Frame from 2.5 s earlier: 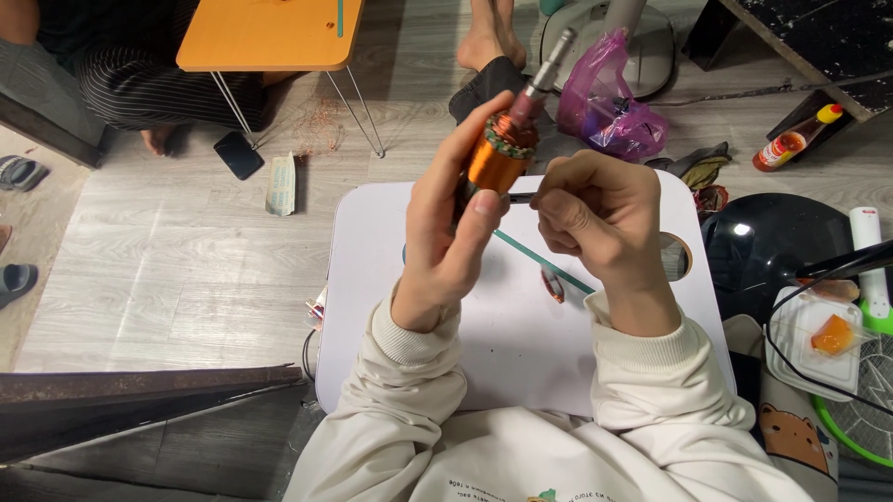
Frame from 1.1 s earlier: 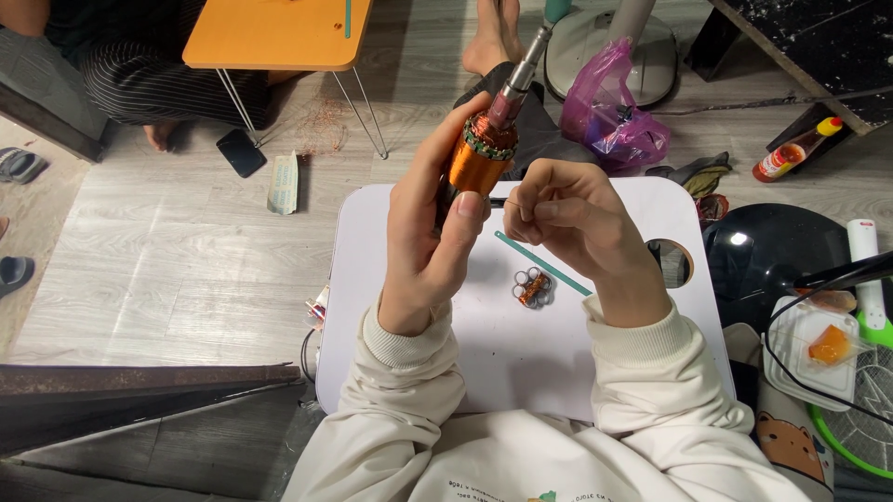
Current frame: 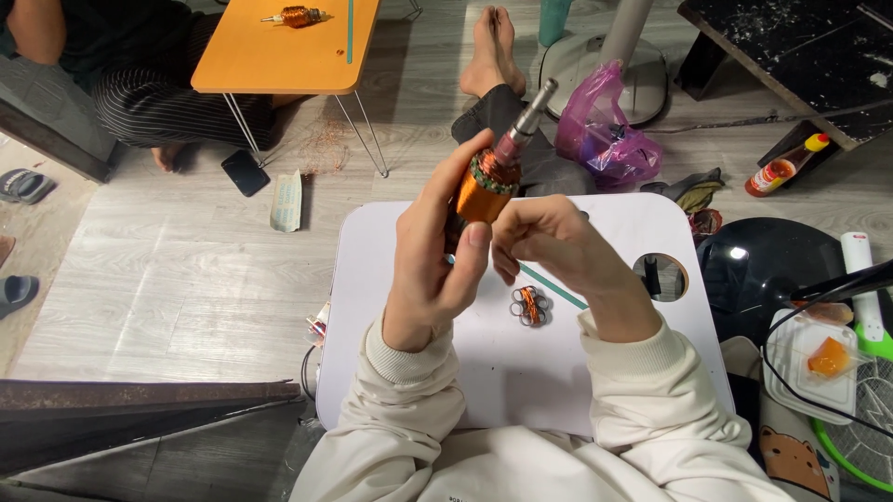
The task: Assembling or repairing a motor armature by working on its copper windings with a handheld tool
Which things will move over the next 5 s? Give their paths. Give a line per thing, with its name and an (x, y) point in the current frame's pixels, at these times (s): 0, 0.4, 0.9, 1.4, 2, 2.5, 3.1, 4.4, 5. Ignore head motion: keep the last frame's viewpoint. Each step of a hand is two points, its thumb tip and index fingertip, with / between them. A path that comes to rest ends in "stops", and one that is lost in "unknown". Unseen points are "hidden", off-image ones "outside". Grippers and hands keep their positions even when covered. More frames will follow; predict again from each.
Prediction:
copper-wound motor armature: (493, 181) (454, 161) (456, 161) (455, 158) (420, 159) (429, 158) (414, 175) (454, 179) (477, 205)
small metal bobbin with copper wire: (530, 305) (527, 302) (527, 300) (530, 296) (548, 292) (532, 295) (523, 294) hidden (541, 244)
thin copper wire strand: hidden (487, 215) (487, 214) (497, 210) (490, 222) (500, 206) (516, 207) (478, 222) hidden
left hand: (477, 223)/(485, 137) (444, 209)/(437, 128) (449, 208)/(441, 125) (459, 203)/(438, 124) (427, 195)/(399, 121) (441, 193)/(400, 120) (431, 221)/(381, 143) (457, 226)/(435, 141) (488, 244)/(450, 166)
right hand: (516, 254)/(498, 256) (514, 226)/(504, 220) (524, 235)/(522, 240) (535, 221)/(542, 213) (551, 199)/(557, 200) (554, 200)/(564, 198) (574, 203)/(577, 200) (516, 227)/(511, 219) (557, 196)/(549, 197)

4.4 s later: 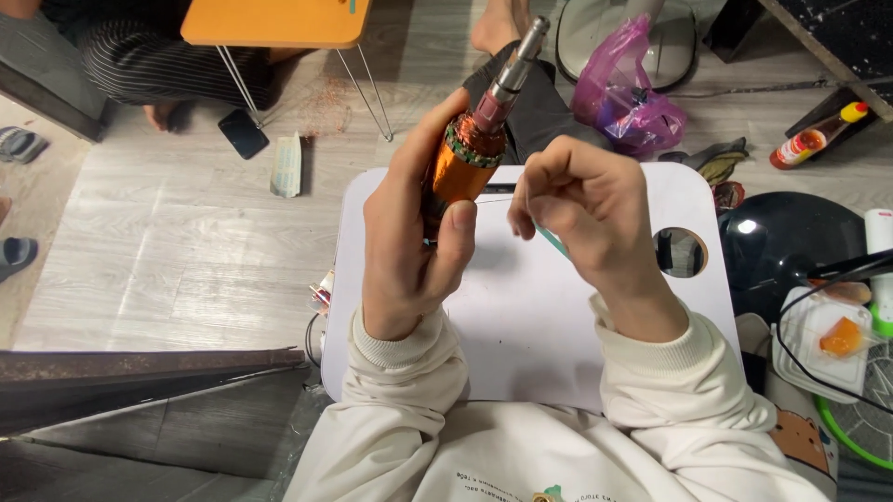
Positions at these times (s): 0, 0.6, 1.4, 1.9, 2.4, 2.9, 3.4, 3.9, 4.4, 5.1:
copper-wound motor armature: (472, 151) (497, 181) (490, 200) (485, 198) (492, 199) (491, 202) (490, 209) (492, 209) (487, 204) (479, 220)
small metal bobbin with copper wire: hidden (558, 224) (559, 225) (563, 224) (566, 221) (566, 221) (567, 220) (571, 220) stops
left hand: (473, 204)/(452, 106) (507, 224)/(469, 135) (503, 243)/(457, 163) (498, 240)/(448, 163) (507, 240)/(453, 164) (508, 240)/(452, 172) (508, 242)/(455, 169) (512, 242)/(455, 174) (505, 242)/(447, 163) (503, 257)/(442, 177)
right hand: (536, 205)/(531, 196) (581, 171)/(571, 173) (590, 163)/(575, 172) (595, 165)/(586, 174) (596, 165)/(587, 175) (592, 161)/(584, 174) (588, 143)/(578, 161) (588, 142)/(577, 155) (597, 153)/(589, 166) (595, 154)/(590, 167)

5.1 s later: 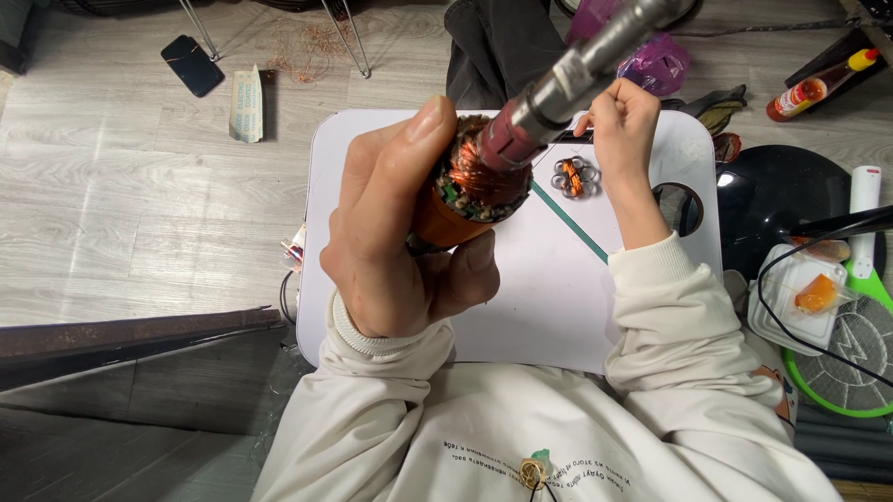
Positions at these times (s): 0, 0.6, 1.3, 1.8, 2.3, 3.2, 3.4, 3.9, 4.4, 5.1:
copper-wound motor armature: (481, 174) (427, 180) (295, 241) (252, 257) (159, 266) (87, 328) (112, 294) (460, 102) (555, 106) (553, 135)
thin copper wire strand: hidden (522, 160) (471, 193) (465, 196) (448, 192) (434, 198) (430, 201) hidden hidden hidden
left hand: (508, 219)/(437, 118) (449, 212)/(367, 124) (356, 271)/(207, 197) (329, 276)/(175, 191) (232, 290)/(44, 249) (186, 362)/outside (167, 341)/outside (463, 164)/(437, 39) (531, 159)/(550, 45) (547, 201)/(559, 77)
right hand: (597, 101)/(591, 116) (590, 103)/(583, 117) (570, 115)/(563, 130) (568, 118)/(560, 134) (564, 122)/(557, 136) (562, 125)/(556, 138) (557, 128)/(554, 139) (520, 196)/(504, 125) (567, 169)/(569, 172) (563, 180)/(571, 180)

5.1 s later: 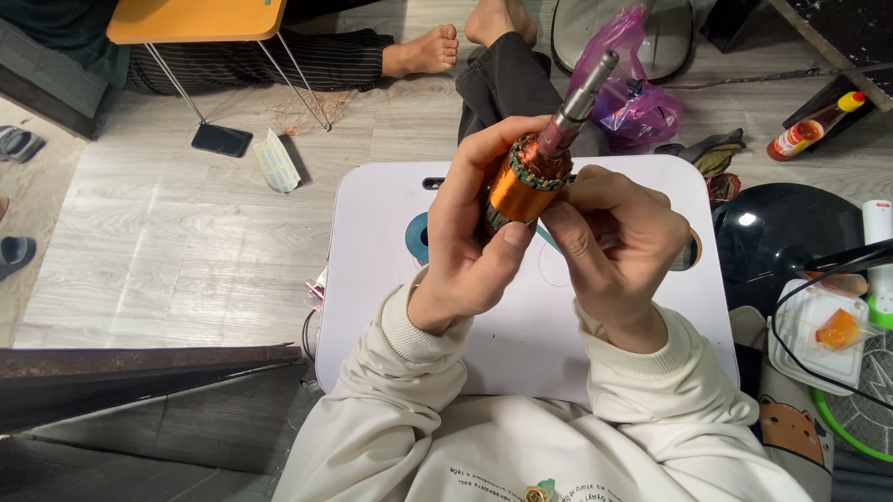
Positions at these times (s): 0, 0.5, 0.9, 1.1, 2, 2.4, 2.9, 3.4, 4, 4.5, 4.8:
copper-wound motor armature: (534, 173) (543, 169) (557, 161) (547, 167) (544, 172) (551, 166) (553, 162) (547, 173) (586, 150) (569, 155) (559, 163)
left hand: (527, 226)/(535, 127) (527, 215)/(554, 119) (524, 207)/(557, 110) (525, 216)/(556, 115) (542, 227)/(552, 125) (552, 219)/(558, 113) (527, 219)/(547, 105) (548, 225)/(551, 121) (560, 200)/(559, 112) (532, 211)/(560, 115) (549, 221)/(554, 122)
right hand: (548, 210)/(556, 211) (556, 212)/(561, 198) (555, 211)/(563, 207) (554, 219)/(561, 207) (550, 218)/(554, 207) (558, 207)/(564, 184) (560, 211)/(570, 212) (550, 216)/(561, 203) (567, 195)/(573, 195) (569, 206)/(574, 193) (557, 209)/(566, 184)

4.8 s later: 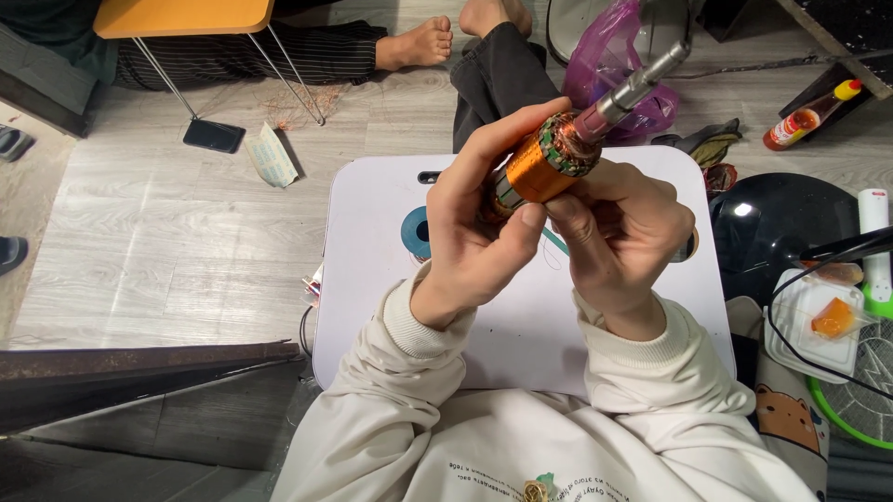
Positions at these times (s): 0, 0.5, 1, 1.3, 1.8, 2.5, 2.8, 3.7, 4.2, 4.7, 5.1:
copper-wound motor armature: (554, 153) (563, 154) (576, 137) (568, 150) (566, 157) (563, 158) (546, 164) (571, 146) (570, 149) (573, 145) (561, 161)
left hand: (545, 212)/(548, 111) (550, 209)/(562, 111) (530, 174)/(554, 106) (528, 197)/(559, 111) (541, 208)/(558, 119) (543, 204)/(564, 120) (543, 201)/(549, 126) (547, 201)/(567, 106) (533, 194)/(567, 111) (521, 178)/(568, 110) (527, 202)/(557, 121)
right hand: (552, 200)/(562, 176) (561, 194)/(573, 172) (571, 187)/(577, 182) (559, 194)/(571, 193) (559, 199)/(575, 195) (563, 205)/(571, 201) (547, 207)/(549, 192) (565, 193)/(579, 185) (567, 191)/(581, 169) (566, 192)/(584, 188) (556, 203)/(572, 188)

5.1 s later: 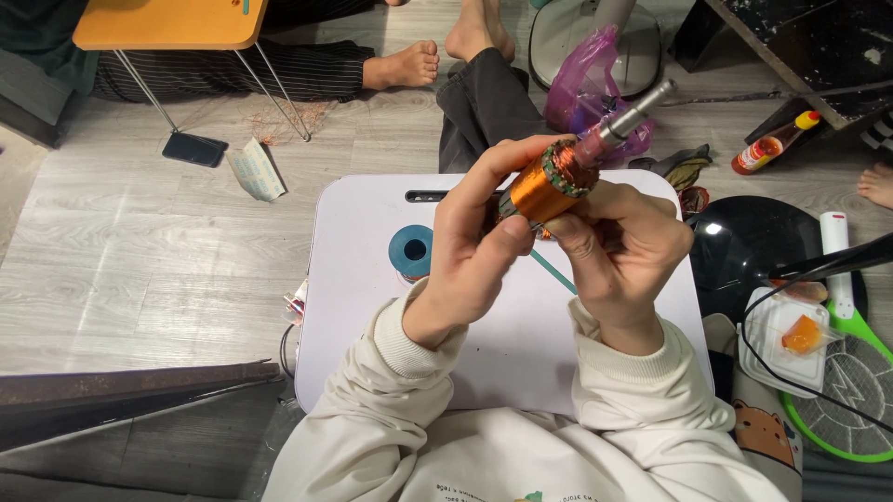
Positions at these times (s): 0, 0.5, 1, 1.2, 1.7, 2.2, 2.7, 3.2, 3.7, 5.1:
copper-wound motor armature: (557, 181) (561, 182) (565, 172) (569, 170) (565, 168) (559, 176) (549, 167) (554, 167) (543, 161) (552, 174)
left hand: (526, 222)/(553, 142) (545, 221)/(563, 144) (545, 210)/(569, 137) (539, 209)/(568, 140) (543, 220)/(562, 128) (542, 226)/(559, 137) (526, 203)/(548, 122) (523, 195)/(523, 100) (528, 205)/(538, 113) (529, 208)/(552, 126)
right hand: (550, 221)/(565, 206) (556, 219)/(564, 196) (558, 216)/(568, 203) (566, 216)/(575, 198) (556, 212)/(570, 205) (557, 218)/(572, 207) (566, 213)/(574, 202) (563, 210)/(572, 184) (548, 204)/(564, 196) (660, 449)/(695, 495)

